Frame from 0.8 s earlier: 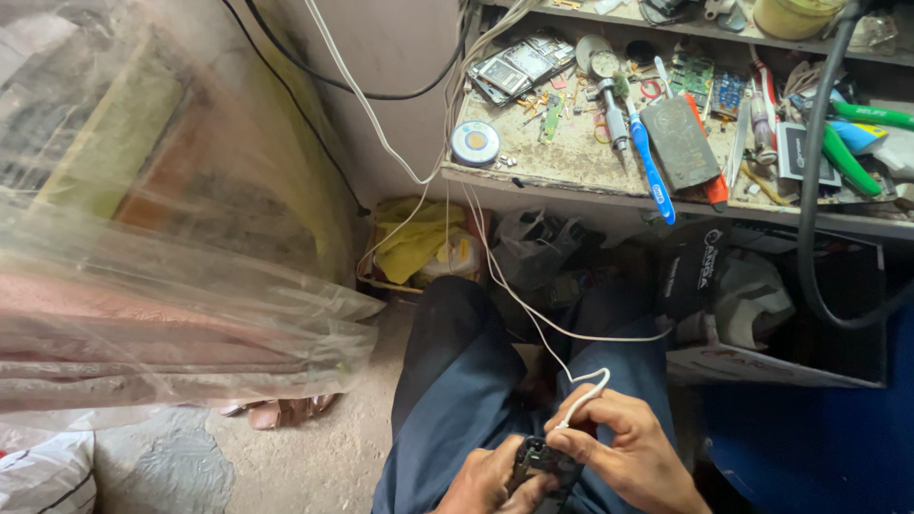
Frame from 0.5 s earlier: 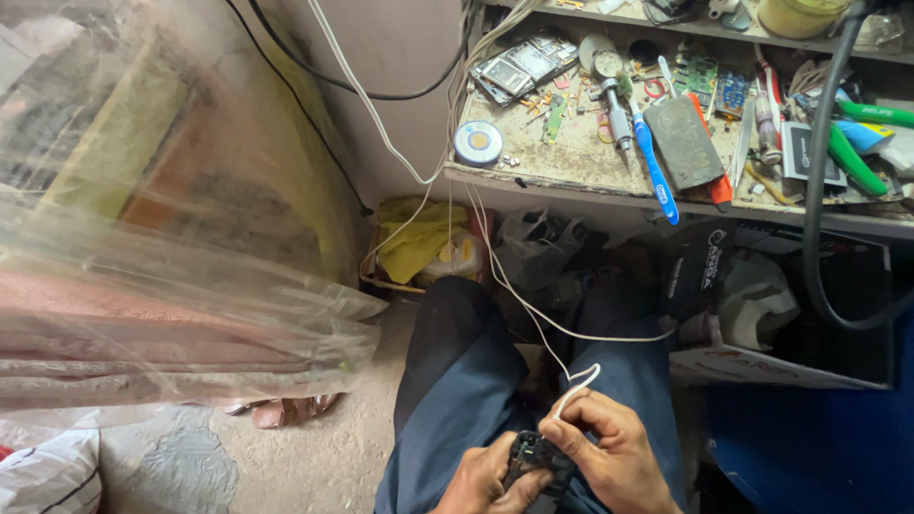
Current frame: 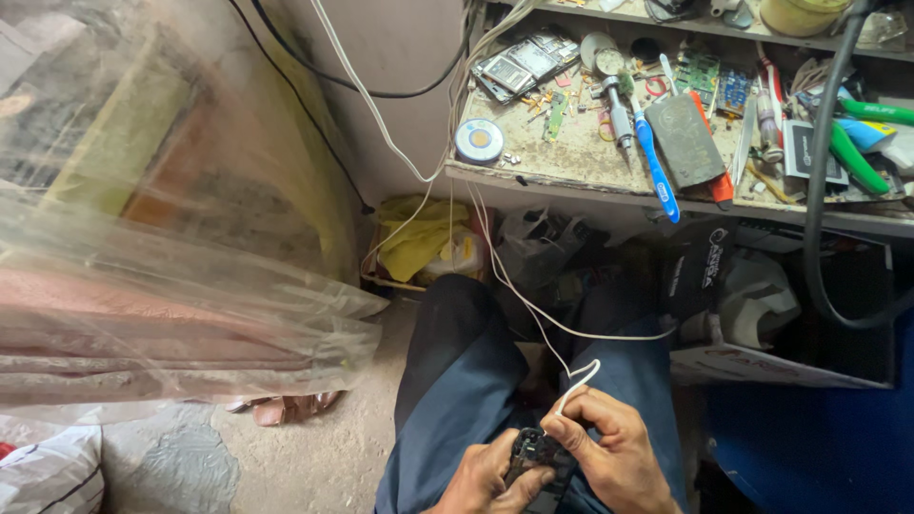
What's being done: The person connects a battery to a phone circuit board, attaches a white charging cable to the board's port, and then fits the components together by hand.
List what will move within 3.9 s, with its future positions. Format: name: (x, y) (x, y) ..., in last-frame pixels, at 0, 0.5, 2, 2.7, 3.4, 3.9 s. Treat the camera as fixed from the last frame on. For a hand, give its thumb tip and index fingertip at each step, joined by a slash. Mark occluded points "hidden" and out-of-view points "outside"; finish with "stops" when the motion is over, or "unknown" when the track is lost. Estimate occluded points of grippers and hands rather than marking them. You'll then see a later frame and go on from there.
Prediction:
opened black phone with circuit board: (538, 468) (538, 469) (525, 329) (555, 240) (518, 256) (511, 268)
white charging cable: (594, 366) (586, 364) (539, 184) (557, 64) (497, 66) (494, 69)
left hand: (549, 478)/(539, 456) (547, 477)/(539, 458) (535, 294)/(532, 281) (563, 196)/(557, 184) (513, 211)/(516, 206) (512, 213)/(515, 204)
right hand: (545, 425)/(552, 435) (542, 427)/(550, 434) (591, 334)/(590, 316) (609, 297)/(617, 285) (631, 328)/(675, 298) (672, 359)/(724, 313)

